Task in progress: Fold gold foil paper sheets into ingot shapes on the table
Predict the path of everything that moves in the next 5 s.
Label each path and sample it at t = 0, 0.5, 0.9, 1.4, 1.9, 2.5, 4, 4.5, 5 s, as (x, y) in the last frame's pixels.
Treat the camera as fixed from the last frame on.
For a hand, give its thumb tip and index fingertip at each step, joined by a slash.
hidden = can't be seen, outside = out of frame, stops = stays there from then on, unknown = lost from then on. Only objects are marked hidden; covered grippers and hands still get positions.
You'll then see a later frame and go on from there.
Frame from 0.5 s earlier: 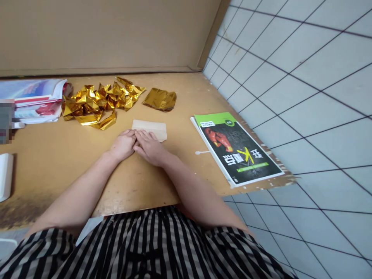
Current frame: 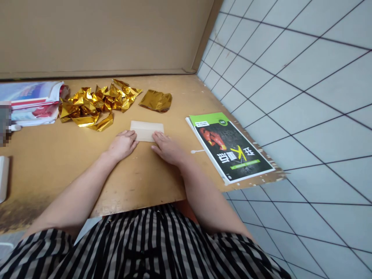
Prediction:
left hand: (137, 140)/(136, 142) (161, 149)/(159, 136) (142, 148)/(140, 135) (138, 146)/(138, 135) (139, 146)/(138, 135) (158, 149)/(156, 137) (150, 146)/(148, 134) (142, 146)/(142, 135) (138, 145)/(140, 135)
right hand: (149, 145)/(148, 135) (156, 144)/(155, 134) (156, 145)/(155, 134) (140, 144)/(141, 132) (151, 146)/(151, 135) (157, 145)/(155, 136) (154, 145)/(154, 135) (157, 145)/(156, 136) (141, 145)/(142, 134)

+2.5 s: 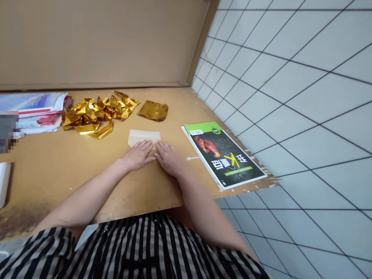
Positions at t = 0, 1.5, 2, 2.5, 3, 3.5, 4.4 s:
left hand: (155, 157)/(153, 144) (147, 153)/(145, 142) (140, 153)/(140, 143) (136, 152)/(138, 142) (137, 152)/(138, 142) (153, 154)/(152, 143) (134, 140)/(134, 142)
right hand: (154, 153)/(152, 143) (151, 153)/(152, 143) (154, 153)/(153, 144) (139, 152)/(140, 142) (145, 152)/(146, 142) (152, 151)/(152, 143) (154, 144)/(155, 146)

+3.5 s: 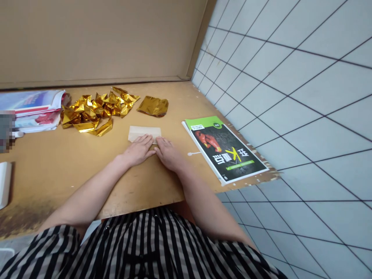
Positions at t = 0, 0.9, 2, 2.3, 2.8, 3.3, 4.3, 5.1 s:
left hand: (154, 150)/(152, 139) (134, 137)/(134, 139) (133, 136)/(137, 122) (133, 136)/(137, 131) (135, 138)/(137, 137) (145, 148)/(146, 139) (151, 149)/(146, 135) (143, 151)/(138, 137)
right hand: (153, 147)/(153, 139) (155, 140)/(155, 142) (156, 137)/(155, 126) (156, 137)/(154, 131) (157, 141)/(153, 139) (154, 141)/(152, 136) (149, 146)/(152, 135) (148, 146)/(153, 134)

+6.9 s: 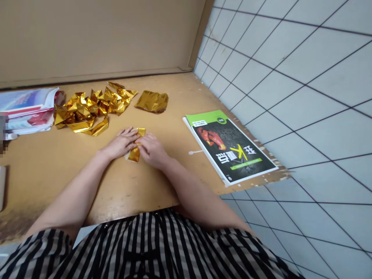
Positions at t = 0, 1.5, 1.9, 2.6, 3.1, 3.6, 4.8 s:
gold foil sheet with pale paper backing: (136, 145) (142, 130) (141, 131) (144, 134) (147, 134) stops
left hand: (135, 143)/(141, 136) (140, 147)/(141, 135) (133, 142)/(132, 134) (130, 139)/(134, 137) (134, 138)/(135, 140) (135, 143)/(137, 141) (132, 136)/(130, 137)
right hand: (137, 146)/(130, 144) (135, 143)/(138, 133) (145, 141)/(146, 130) (136, 147)/(135, 136) (138, 143)/(137, 140) (139, 141)/(139, 143) (141, 145)/(139, 147)

